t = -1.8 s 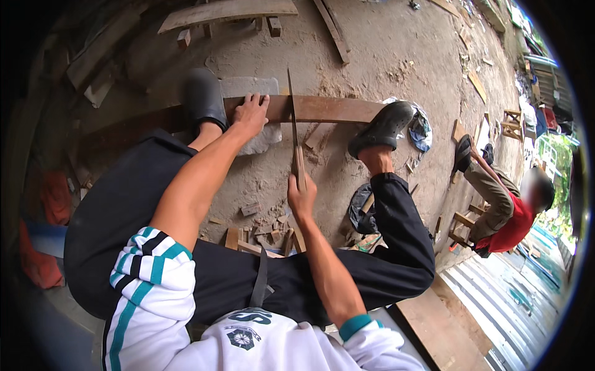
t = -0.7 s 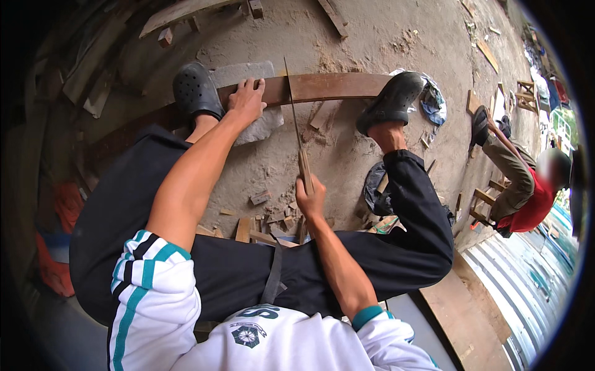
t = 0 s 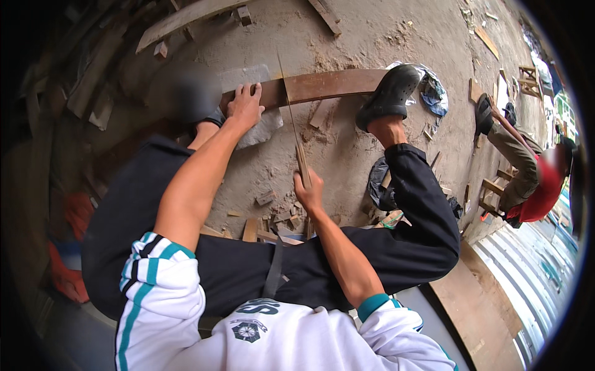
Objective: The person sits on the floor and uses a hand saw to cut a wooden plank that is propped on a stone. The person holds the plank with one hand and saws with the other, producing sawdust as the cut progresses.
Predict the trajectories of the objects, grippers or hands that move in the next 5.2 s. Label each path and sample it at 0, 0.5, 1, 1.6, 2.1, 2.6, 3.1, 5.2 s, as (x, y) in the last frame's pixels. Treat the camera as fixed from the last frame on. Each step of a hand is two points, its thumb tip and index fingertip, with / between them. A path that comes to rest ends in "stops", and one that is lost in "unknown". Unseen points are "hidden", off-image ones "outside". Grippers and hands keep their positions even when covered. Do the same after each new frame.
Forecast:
hand saw with wooden handle: (296, 133) (294, 130) (295, 130) (298, 133) (307, 136) (317, 169) (356, 155) (298, 144)
left hand: (263, 110)/(260, 86) (262, 109)/(259, 85) (263, 107)/(260, 84) (261, 108)/(256, 82) (286, 111)/(260, 83) (282, 113)/(262, 82) (307, 119)/(301, 86) (265, 108)/(266, 82)
right hand: (297, 168)/(299, 168) (296, 166)/(297, 166) (298, 174)/(299, 175) (301, 168)/(306, 173) (312, 178)/(318, 185) (323, 214)/(328, 224) (355, 203)/(356, 214) (303, 178)/(309, 185)

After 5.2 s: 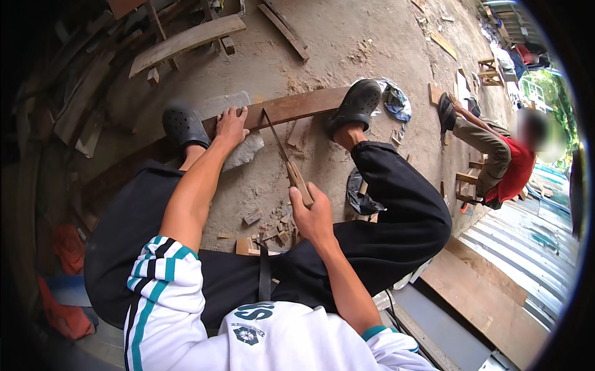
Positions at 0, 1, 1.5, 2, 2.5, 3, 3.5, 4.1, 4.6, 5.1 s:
hand saw with wooden handle: (284, 156) (286, 156) (287, 163) (287, 149) (288, 152) (290, 181) (285, 162) (289, 168) (290, 172) (287, 142)
right hand: (292, 185)/(297, 192) (293, 188)/(299, 196) (297, 193)/(299, 198) (294, 179)/(296, 186) (292, 186)/(296, 196) (297, 210)/(297, 215) (293, 188)/(296, 197) (300, 202)/(299, 203) (297, 202)/(298, 209) (293, 177)/(295, 184)

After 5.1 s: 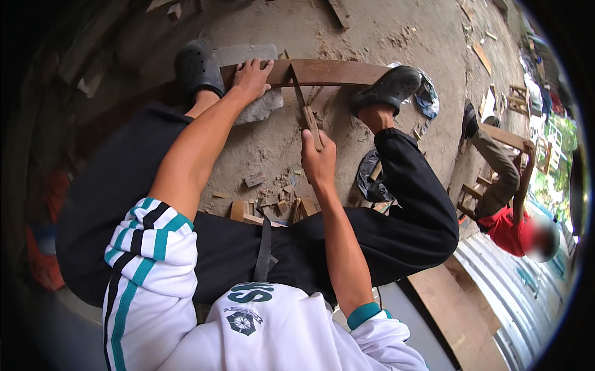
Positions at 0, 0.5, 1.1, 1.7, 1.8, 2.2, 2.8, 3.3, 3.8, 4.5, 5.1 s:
hand saw with wooden handle: (304, 105) (302, 129) (301, 120) (303, 147) (302, 136) (303, 131) (303, 127) (309, 132) (305, 125) (302, 141) (302, 122)
right hand: (304, 144)/(304, 152) (308, 166)/(307, 166) (302, 158)/(302, 165) (306, 180)/(307, 189) (304, 168)/(306, 175) (303, 163)/(304, 169) (301, 161)/(304, 168) (324, 170)/(314, 183) (318, 153)/(311, 170) (312, 172)/(307, 192) (312, 153)/(308, 172)

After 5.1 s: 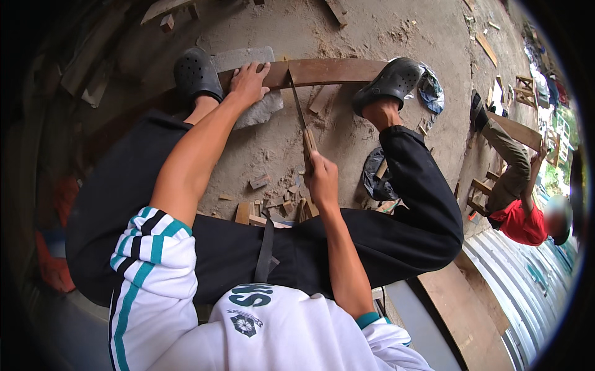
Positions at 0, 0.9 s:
hand saw with wooden handle: (303, 125) (303, 144)
right hand: (314, 156)/(310, 175) (313, 177)/(310, 199)

